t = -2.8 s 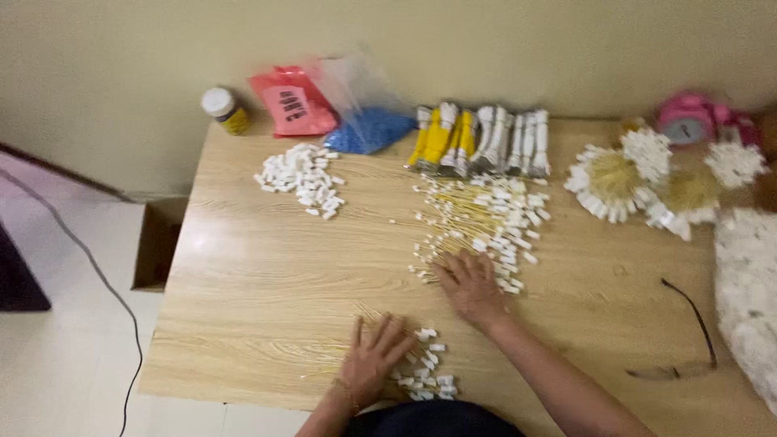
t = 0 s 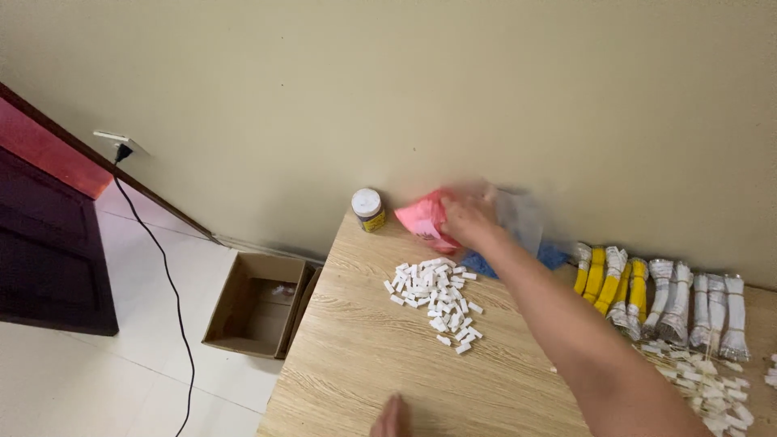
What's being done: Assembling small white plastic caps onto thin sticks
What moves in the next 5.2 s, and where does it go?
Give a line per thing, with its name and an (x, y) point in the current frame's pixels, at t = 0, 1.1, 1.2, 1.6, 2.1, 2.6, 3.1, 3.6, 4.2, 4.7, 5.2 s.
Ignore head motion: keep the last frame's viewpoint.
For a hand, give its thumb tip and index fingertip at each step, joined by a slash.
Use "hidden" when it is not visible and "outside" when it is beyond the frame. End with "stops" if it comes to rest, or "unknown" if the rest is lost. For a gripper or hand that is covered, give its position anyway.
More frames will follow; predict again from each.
pink plastic bag: (427, 220) (416, 426) (422, 427) outside outside (375, 421) (393, 350) (421, 246) (438, 219) stops
left hand: (430, 430)/(387, 388) (384, 396)/(429, 383) (386, 401)/(433, 389) (386, 423)/(437, 415) (383, 410)/(411, 415) (346, 393)/(388, 395) (347, 339)/(399, 324) (391, 274)/(405, 273) (481, 379)/(481, 363) (573, 407)/(577, 395) (545, 399)/(540, 394)
right hand: (444, 225)/(443, 206) (424, 431)/(440, 427) (430, 428)/(452, 426) outside outside (472, 416)/(471, 402) (467, 365)/(464, 359) (442, 237)/(438, 233) (575, 350)/(571, 340) outside outside

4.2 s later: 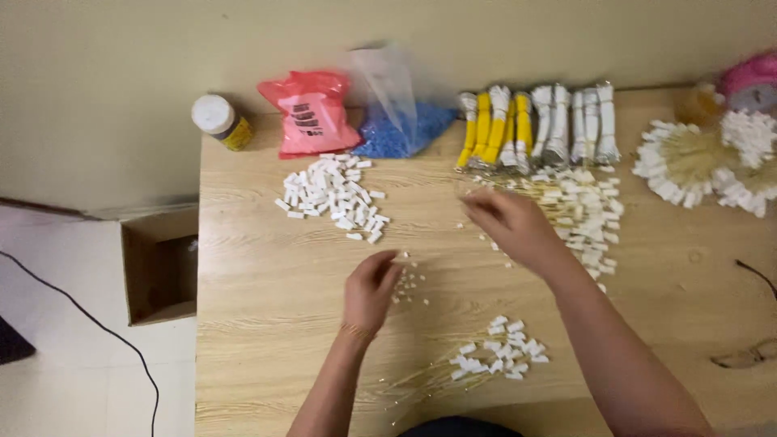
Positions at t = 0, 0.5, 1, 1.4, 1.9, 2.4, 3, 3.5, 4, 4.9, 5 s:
thin yellow stick with white end: hidden hidden hidden hidden (552, 352) (594, 398) (603, 379) (586, 332) (582, 331) (703, 402) (701, 401)
left hand: (400, 269)/(396, 254) (489, 259)/(491, 247) (467, 260)/(462, 257) (448, 302)/(449, 298) (501, 357)/(498, 330) (565, 402)/(560, 392) (545, 380)/(538, 375) (498, 357)/(487, 343) (439, 301)/(437, 300) (545, 350)/(553, 333) (545, 349)/(552, 334)
right hand: (469, 214)/(465, 205) (541, 361)/(534, 344) (516, 328)/(511, 321) (512, 335)/(512, 332) (579, 362)/(573, 346) (651, 406)/(650, 384) (573, 403)/(563, 397) (547, 342)/(543, 341) (542, 344)/(540, 338) (634, 397)/(637, 410) (632, 395)/(636, 410)

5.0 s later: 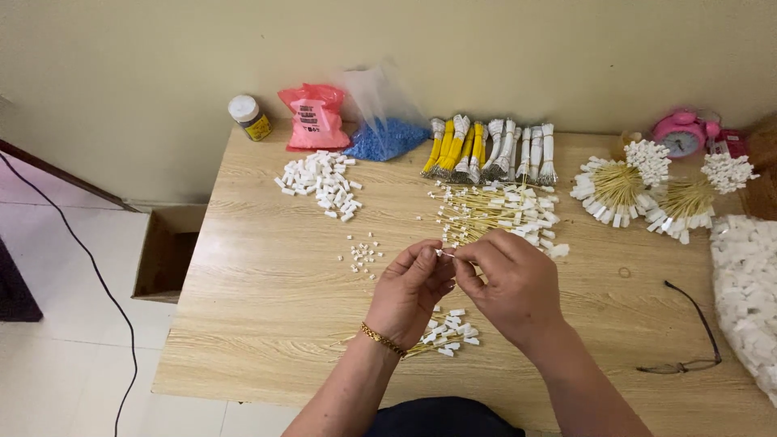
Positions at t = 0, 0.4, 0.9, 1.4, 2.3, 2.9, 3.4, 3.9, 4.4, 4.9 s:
thin yellow stick with white end: (500, 252) (503, 253) (527, 256) (526, 272) (540, 280) (550, 276) (520, 259) (517, 244) (520, 240) (534, 250)
tiny white cap: (438, 251) (439, 253) (457, 252) (466, 263) (471, 265) (472, 268) (462, 255) (459, 247) (463, 243) (473, 250)
left hand: (429, 251)/(439, 245) (431, 251)/(440, 246) (451, 252)/(459, 244) (458, 261)/(465, 256) (465, 265)/(470, 254) (467, 266)/(467, 256) (459, 253)/(459, 242) (457, 244)/(459, 237) (459, 238)/(464, 234) (468, 246)/(475, 242)
right hand: (461, 253)/(458, 257) (465, 250)/(462, 258) (487, 251)/(484, 258) (481, 265)/(481, 271) (495, 275)/(498, 279) (502, 274)/(504, 282) (486, 255)/(486, 258) (477, 238)/(477, 242) (481, 234)/(481, 239) (490, 250)/(493, 252)

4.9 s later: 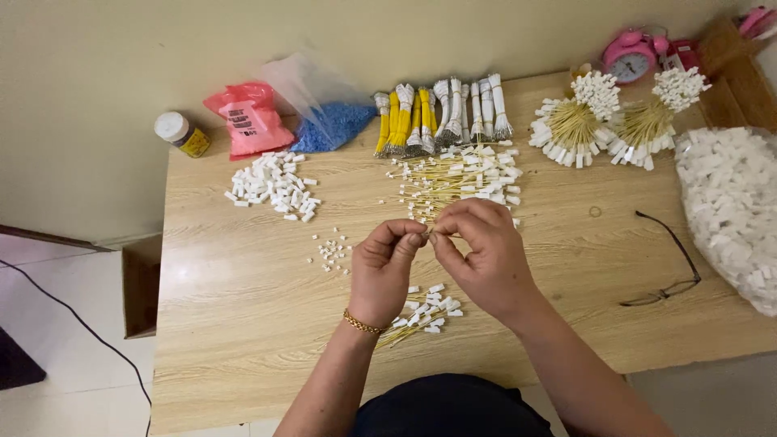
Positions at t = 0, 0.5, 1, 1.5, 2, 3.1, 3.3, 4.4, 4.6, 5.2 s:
thin yellow stick with white end: (477, 227) (471, 233) (456, 224) (442, 222) (442, 222) hidden hidden hidden hidden hidden
thin yellow stick with white end: hidden hidden hidden (401, 265) (429, 234) (457, 227) (456, 227) (477, 235) (481, 234) (473, 233)
tiny white cap: (427, 233) (422, 237) (415, 237) (398, 228) (398, 228) (398, 228) (398, 228) hidden hidden hidden
left hand: (418, 232)/(424, 227) (413, 233)/(418, 229) (393, 277)/(392, 264) (418, 264)/(414, 259) (396, 250)/(398, 247) (316, 256)/(311, 253) (341, 236)/(341, 227) (407, 242)/(423, 238) stops
right hand: (436, 234)/(438, 236) (424, 237)/(429, 238) (439, 220)/(438, 215) (418, 246)/(415, 238) (485, 220)/(483, 209) (422, 238)/(424, 235) (418, 237)/(419, 232) (437, 243)/(433, 254) (439, 242)/(436, 253) (427, 242)/(428, 247)

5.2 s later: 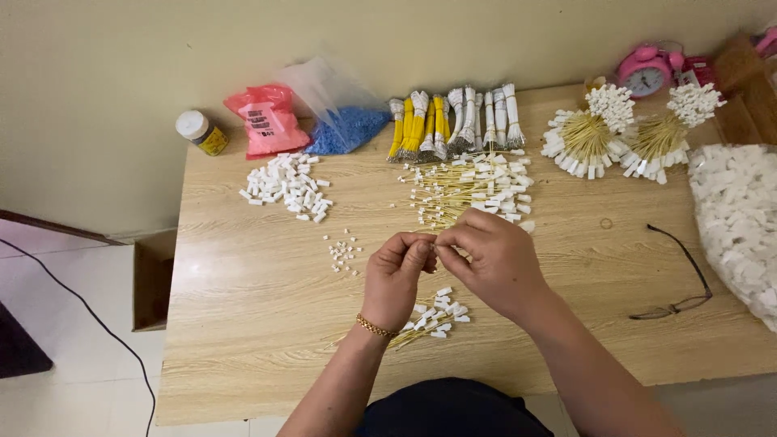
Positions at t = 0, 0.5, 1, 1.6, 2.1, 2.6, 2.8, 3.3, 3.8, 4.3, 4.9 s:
thin yellow stick with white end: (484, 235) (475, 235) (486, 222) (496, 225) (493, 221) (479, 219) (474, 226) (453, 230) (453, 234) (453, 234) hidden
thin yellow stick with white end: hidden hidden hidden hidden hidden hidden hidden hidden (425, 278) (450, 254) (463, 259)
tiny white cap: (432, 244) (428, 237) (431, 240) (433, 239) (436, 236) (435, 230) (430, 229) (410, 236) stops
left hand: (424, 240)/(433, 239) (419, 233)/(429, 229) (421, 235)/(430, 231) (425, 238)/(433, 232) (426, 237)/(433, 231) (424, 235)/(430, 230) (421, 233)/(425, 228) (428, 303)/(422, 295) (432, 277)/(429, 275) (409, 264)/(415, 261) (425, 268)/(423, 264)
right hand: (438, 243)/(439, 248) (454, 253)/(445, 253) (445, 243)/(447, 242) (449, 233)/(452, 246) (439, 231)/(448, 240) (438, 233)/(441, 237) (435, 233)/(436, 233) (437, 228)/(441, 218) (443, 279)/(436, 269) (495, 258)/(487, 243) (427, 267)/(426, 266)

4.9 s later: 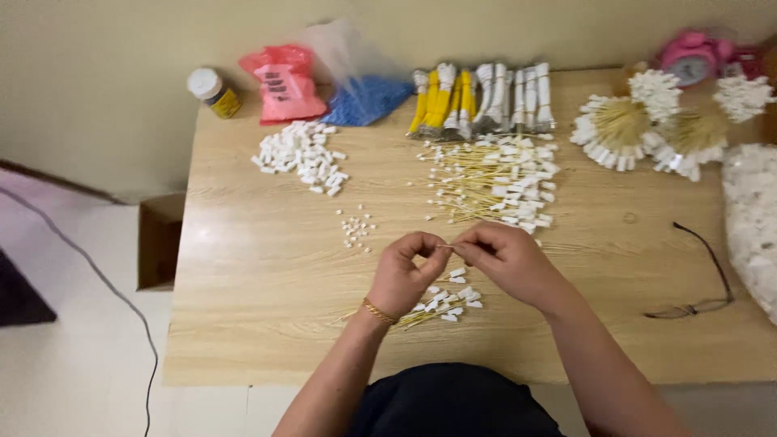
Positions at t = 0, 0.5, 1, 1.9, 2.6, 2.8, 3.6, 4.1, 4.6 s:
thin yellow stick with white end: (492, 245) (501, 240) (491, 244) (516, 237) (527, 239) (518, 231) (527, 229) (526, 225) (510, 228)
left hand: (449, 252)/(447, 247) (372, 257)/(366, 247) (384, 244)/(378, 243) (447, 241)/(451, 229) (455, 244)/(458, 235) (447, 233)/(452, 227) (451, 233)/(457, 224) (450, 233)/(455, 225) (448, 235)/(450, 230)
right hand: (454, 251)/(453, 250) (467, 247)/(467, 245) (455, 247)/(456, 243) (476, 251)/(481, 251) (478, 247)/(482, 255) (478, 241)/(473, 237) (487, 232)/(490, 243) (483, 231)/(485, 241) (465, 232)/(473, 237)

